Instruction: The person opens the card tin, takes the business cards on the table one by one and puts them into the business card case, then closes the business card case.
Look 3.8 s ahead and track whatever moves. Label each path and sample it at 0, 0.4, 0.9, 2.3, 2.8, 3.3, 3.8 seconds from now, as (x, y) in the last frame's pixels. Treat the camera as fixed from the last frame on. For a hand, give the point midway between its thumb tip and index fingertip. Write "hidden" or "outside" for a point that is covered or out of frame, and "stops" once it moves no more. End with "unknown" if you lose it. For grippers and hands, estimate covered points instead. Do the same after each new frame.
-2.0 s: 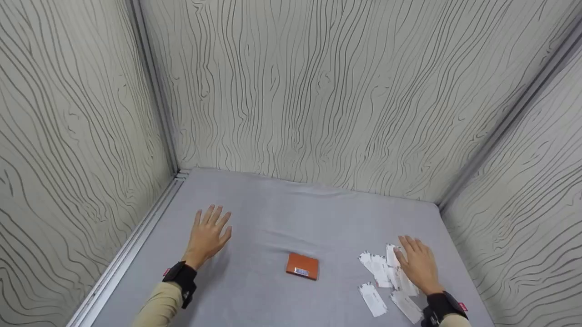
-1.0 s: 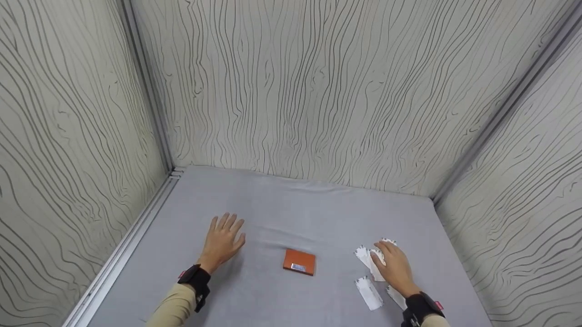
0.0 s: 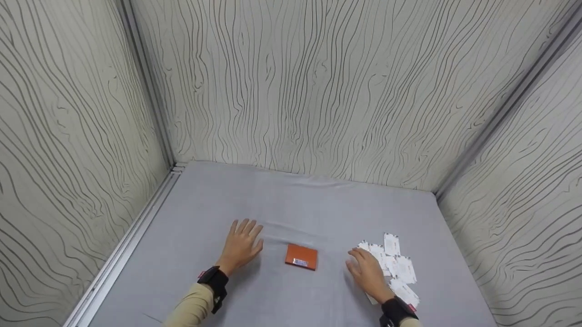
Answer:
left hand: (268, 240) (278, 245) (292, 257) (303, 265) stops
right hand: (355, 264) (342, 268) (326, 272) stops

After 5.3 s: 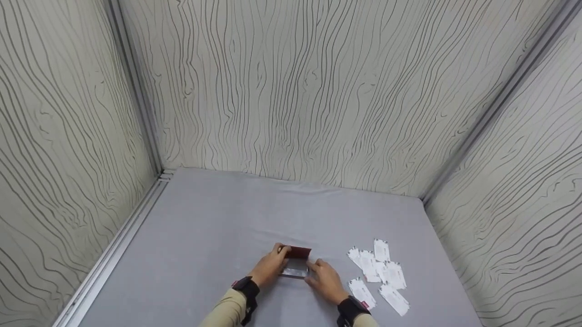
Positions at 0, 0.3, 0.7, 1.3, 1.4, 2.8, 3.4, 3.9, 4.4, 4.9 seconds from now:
white business card: (361, 292) (361, 292) (361, 292) (361, 292) (361, 292) (361, 292) (359, 293) (357, 290) (355, 284) (342, 271)
left hand: (296, 262) (294, 267) (292, 269) stops
right hand: (313, 278) (313, 278) (313, 279) (313, 279) (313, 279) (356, 288) (368, 299) (365, 296) (366, 283) (356, 273)

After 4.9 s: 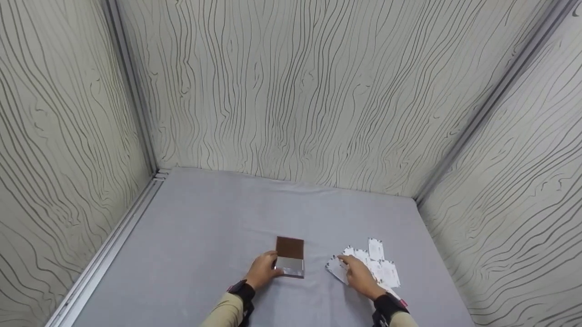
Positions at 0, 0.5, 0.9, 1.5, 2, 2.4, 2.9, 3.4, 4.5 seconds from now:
white business card: (337, 270) (317, 261) (303, 259) (291, 259) (291, 259) (288, 262) stops
right hand: (351, 271) (332, 264) (316, 260) (306, 259) (306, 261) (303, 263) (299, 267) (298, 271) (298, 272)

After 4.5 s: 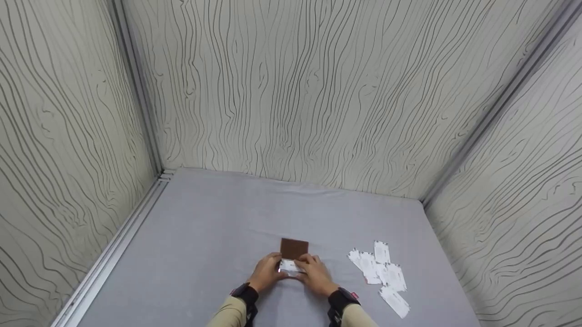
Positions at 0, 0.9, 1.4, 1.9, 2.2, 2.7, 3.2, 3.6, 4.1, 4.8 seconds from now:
white business card: (395, 302) (395, 302) (395, 302) (395, 302) (395, 302) (395, 302) (395, 302) (393, 304) (390, 302) (378, 291)
right hand: (302, 275) (311, 277) (333, 279) (347, 283) (358, 285) (376, 293) (388, 302) (389, 303) (390, 304) (382, 295)

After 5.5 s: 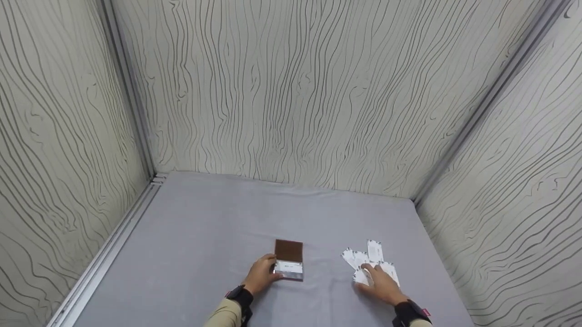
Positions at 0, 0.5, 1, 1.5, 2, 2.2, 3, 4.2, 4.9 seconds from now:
white business card: (363, 280) (356, 277) (354, 278) (346, 272) (336, 267) (328, 266) (310, 255) (290, 261) (288, 262)
right hand: (365, 284) (362, 282) (369, 280) (361, 275) (352, 270) (343, 268) (325, 258) (306, 263) (302, 264)

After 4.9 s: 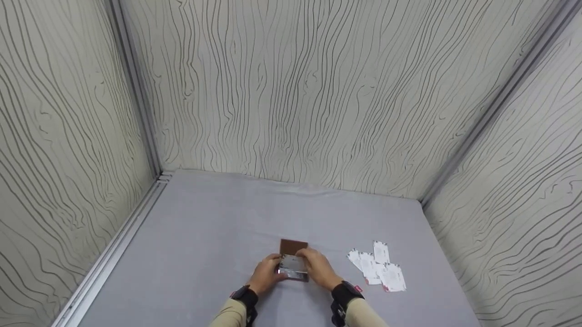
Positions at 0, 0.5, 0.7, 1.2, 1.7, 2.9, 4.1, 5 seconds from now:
right hand: (307, 265) (307, 268) (306, 271) (304, 275) (304, 276) (304, 278) (325, 279) (362, 279)

